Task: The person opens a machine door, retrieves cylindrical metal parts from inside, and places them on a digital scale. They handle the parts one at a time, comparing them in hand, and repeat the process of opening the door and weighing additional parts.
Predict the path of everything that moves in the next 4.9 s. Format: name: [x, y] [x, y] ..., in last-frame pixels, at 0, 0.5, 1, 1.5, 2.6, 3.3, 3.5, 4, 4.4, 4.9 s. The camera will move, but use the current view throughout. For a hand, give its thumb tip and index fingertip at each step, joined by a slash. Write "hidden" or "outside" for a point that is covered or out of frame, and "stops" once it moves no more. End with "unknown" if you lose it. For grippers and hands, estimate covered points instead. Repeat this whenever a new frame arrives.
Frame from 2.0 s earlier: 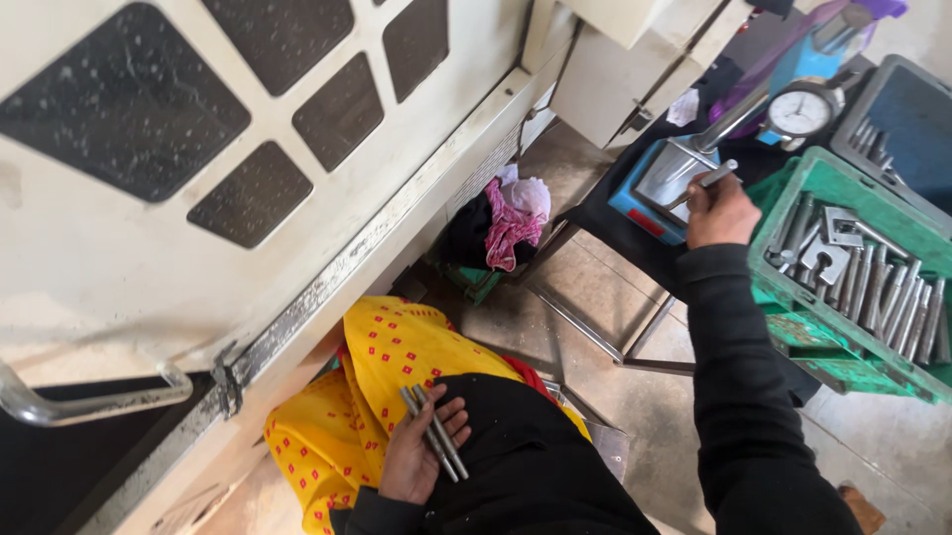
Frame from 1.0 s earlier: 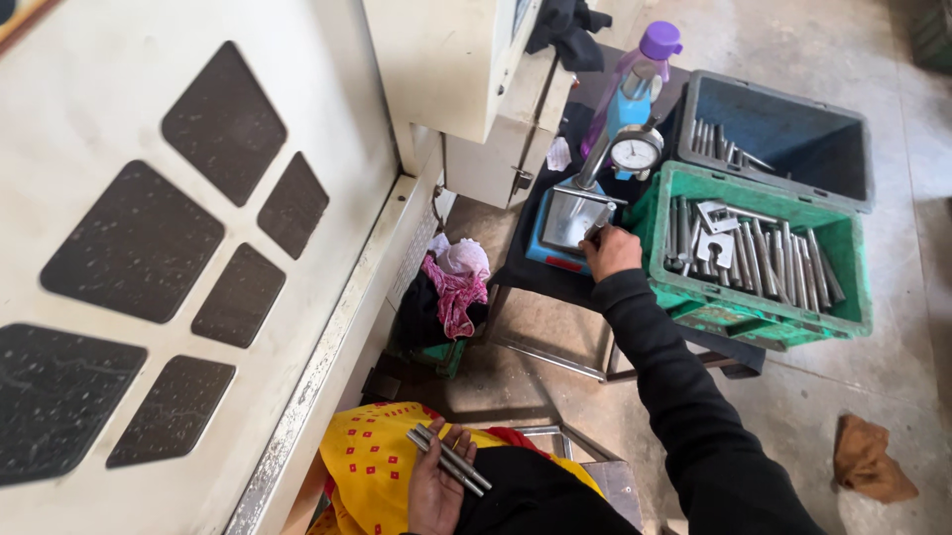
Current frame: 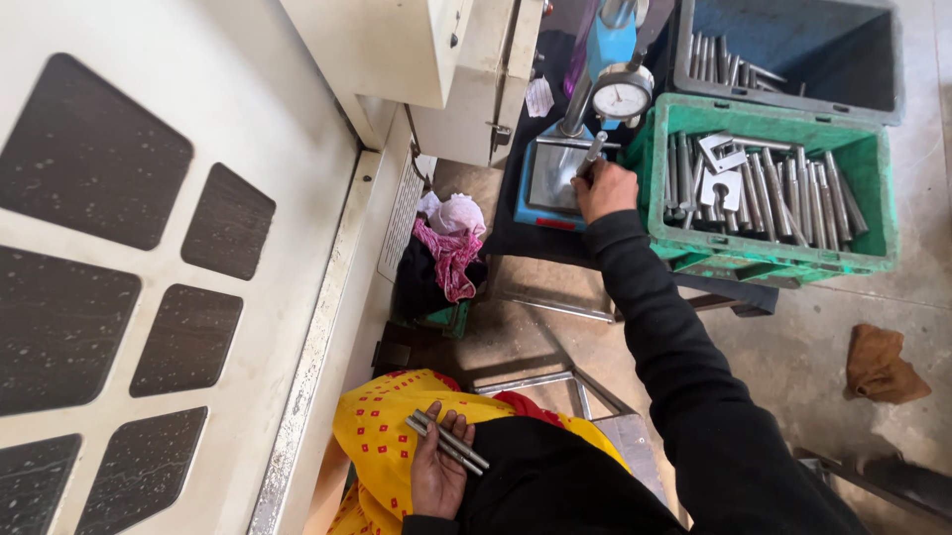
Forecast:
cylindrical steel rod: [589, 158] [596, 154] [593, 150] [572, 199] [570, 226] [598, 177] [597, 180] [597, 171] [594, 160] [594, 158]
right hand: [573, 181]/[587, 176] [577, 179]/[591, 175] [575, 177]/[588, 172] [560, 218]/[571, 215] [558, 235]/[567, 227] [577, 199]/[591, 189] [575, 204]/[589, 197] [575, 197]/[590, 190] [572, 186]/[588, 181] [571, 183]/[587, 178]

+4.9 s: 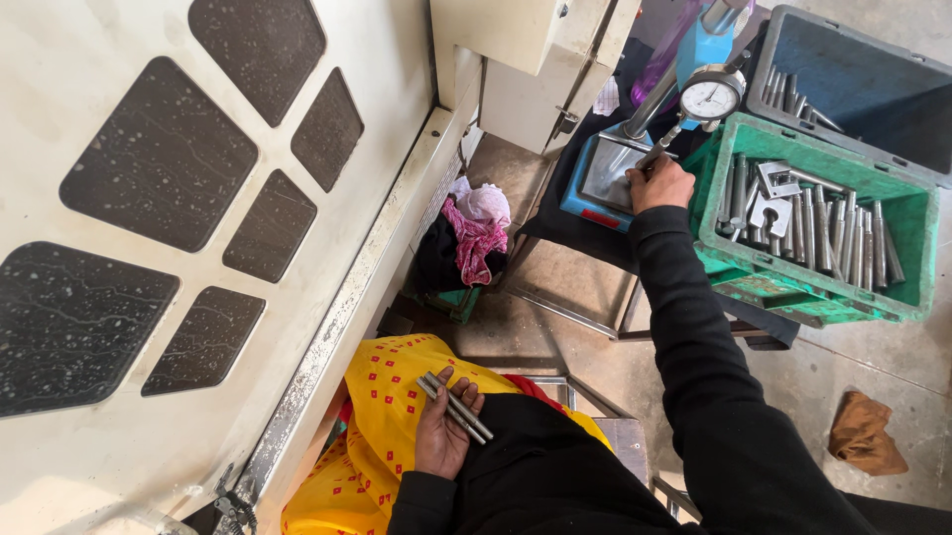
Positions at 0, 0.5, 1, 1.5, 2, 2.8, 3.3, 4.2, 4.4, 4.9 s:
cylindrical steel rod: [656, 150] [656, 148] [655, 147] [610, 186] [618, 211] [658, 167] [654, 174] [656, 159] [659, 155] [661, 152]
right hand: [627, 172]/[644, 170] [628, 170]/[645, 167] [628, 172]/[649, 161] [617, 212]/[625, 209] [608, 215]/[623, 211] [642, 177]/[652, 175] [629, 192]/[644, 186] [631, 181]/[647, 178] [632, 177]/[650, 175] [635, 173]/[652, 172]

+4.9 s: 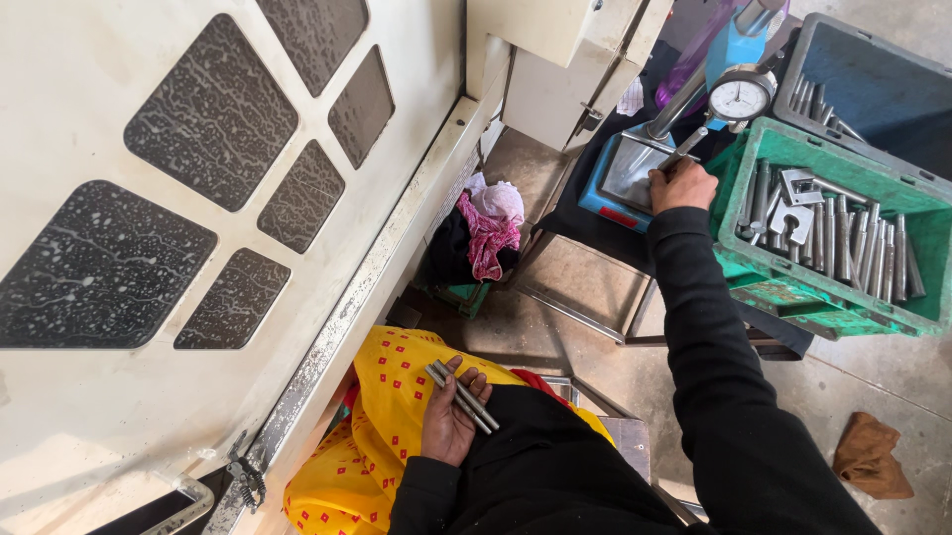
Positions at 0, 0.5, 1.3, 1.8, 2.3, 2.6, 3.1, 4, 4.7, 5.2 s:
cylindrical steel rod: [467, 394] [468, 395] [466, 398] [415, 456] [263, 496] outside outside outside outside outside
cylindrical steel rod: [458, 400] [459, 401] [456, 405] [404, 465] outside outside outside outside outside outside
left hand: [446, 376]/[459, 360] [446, 377]/[459, 360] [443, 379]/[456, 363] [393, 442]/[399, 417] outside outside/[384, 532] outside outside outside outside
right hand: [652, 172]/[669, 172] [651, 170]/[668, 169] [578, 240]/[587, 238] [424, 464]/[417, 444] [248, 502]/[267, 509] outside outside outside outside outside

